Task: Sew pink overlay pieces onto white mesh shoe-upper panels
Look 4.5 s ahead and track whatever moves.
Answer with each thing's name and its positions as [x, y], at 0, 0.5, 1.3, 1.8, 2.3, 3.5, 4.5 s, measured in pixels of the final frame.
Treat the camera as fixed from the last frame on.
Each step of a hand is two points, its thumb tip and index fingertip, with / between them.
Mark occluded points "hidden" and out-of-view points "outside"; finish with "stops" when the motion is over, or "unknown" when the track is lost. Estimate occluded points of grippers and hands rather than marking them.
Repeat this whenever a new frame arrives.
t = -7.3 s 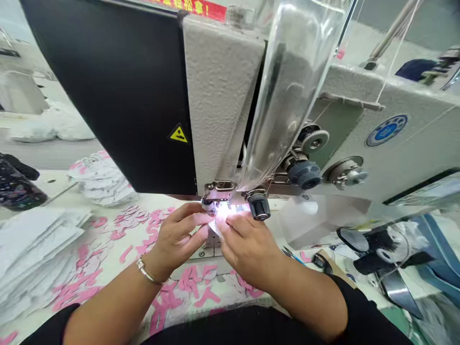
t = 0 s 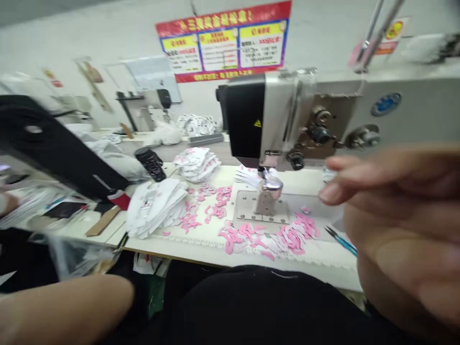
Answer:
white mesh shoe-upper panel: [153, 203] [155, 195] [223, 189] [252, 218] [289, 206] [292, 201] [293, 184]

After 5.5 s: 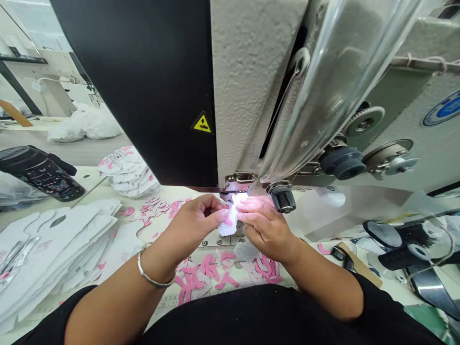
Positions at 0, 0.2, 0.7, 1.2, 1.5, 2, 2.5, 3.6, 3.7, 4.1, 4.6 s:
pink overlay piece: [228, 219] [229, 219] [230, 222] [229, 221] [231, 221] [234, 214] [233, 214] [231, 206] [231, 206] hidden hidden
left hand: [228, 210]/[222, 214] [229, 210]/[222, 214] [231, 212]/[222, 216] [230, 211]/[227, 209] [233, 212]/[228, 207] [237, 205]/[230, 200] [237, 206]/[232, 199] [231, 207]/[227, 204] [230, 206]/[226, 206] [231, 205]/[228, 209] [232, 200]/[228, 208]
right hand: [250, 221]/[237, 220] [248, 224]/[234, 220] [244, 227]/[232, 226] [245, 226]/[233, 227] [246, 224]/[234, 226] [244, 222]/[234, 221] [245, 219]/[236, 219] [244, 218]/[238, 215] [244, 218]/[237, 212] [244, 219]/[235, 207] [246, 221]/[238, 206]

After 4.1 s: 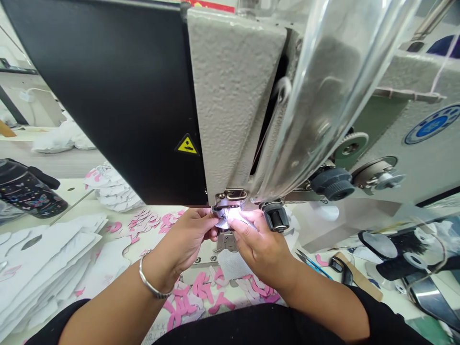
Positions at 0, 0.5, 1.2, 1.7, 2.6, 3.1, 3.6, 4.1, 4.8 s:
white mesh shoe-upper panel: [234, 230] [232, 232] [241, 245] [256, 224] [257, 224] [257, 224] [257, 224] [257, 224] [236, 232]
pink overlay piece: hidden hidden hidden hidden hidden hidden hidden [231, 279] [225, 234]
left hand: [225, 219]/[221, 224] [225, 213]/[221, 223] [219, 256]/[211, 267] [227, 220]/[218, 223] [208, 242]/[203, 252] [208, 255]/[202, 267] [212, 264]/[205, 274] [235, 294]/[229, 290] [224, 229]/[215, 233]
right hand: [238, 234]/[229, 221] [241, 236]/[232, 220] [242, 233]/[234, 223] [275, 260]/[264, 255] [252, 270]/[251, 271] [249, 267]/[249, 269] [254, 271]/[252, 274] [234, 289]/[233, 290] [241, 244]/[234, 230]

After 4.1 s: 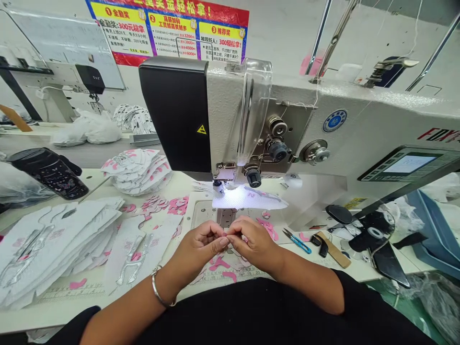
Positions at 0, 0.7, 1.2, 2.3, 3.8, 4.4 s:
white mesh shoe-upper panel: [248, 199] [231, 205] [232, 207] [230, 205] stops
pink overlay piece: [226, 233] [222, 204] [224, 207] [223, 205] [225, 197] [227, 197]
left hand: [228, 240]/[224, 241] [221, 200]/[215, 203] [221, 202]/[215, 205] [222, 201]/[216, 207] [225, 195]/[220, 194] [225, 196]/[220, 194]
right hand: [228, 239]/[227, 240] [234, 211]/[229, 202] [233, 219]/[234, 204] [241, 214]/[226, 207] [240, 204]/[230, 205] [240, 203]/[231, 205]

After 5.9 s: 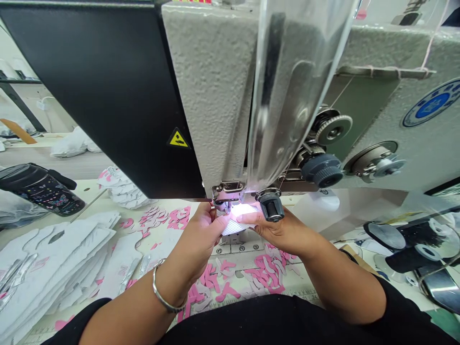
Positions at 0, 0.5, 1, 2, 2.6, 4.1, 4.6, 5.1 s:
white mesh shoe-upper panel: [239, 219] [241, 217] [242, 220] [239, 212] [237, 238] [228, 239] [229, 235] [227, 235]
white mesh shoe-upper panel: [127, 265] [127, 265] [127, 265] [127, 265] [127, 265] [138, 281] [90, 280] [21, 279]
pink overlay piece: [232, 217] [231, 214] hidden hidden [218, 239] [205, 222] stops
left hand: [232, 215]/[226, 207] [231, 214]/[225, 209] [229, 216]/[226, 205] [224, 208]/[220, 216] [216, 244]/[218, 236] [126, 274]/[109, 265] unknown
right hand: [251, 223]/[237, 224] [253, 230]/[235, 223] [246, 241]/[230, 219] [245, 226]/[236, 214] [249, 227]/[246, 206] [248, 232]/[233, 225] stops

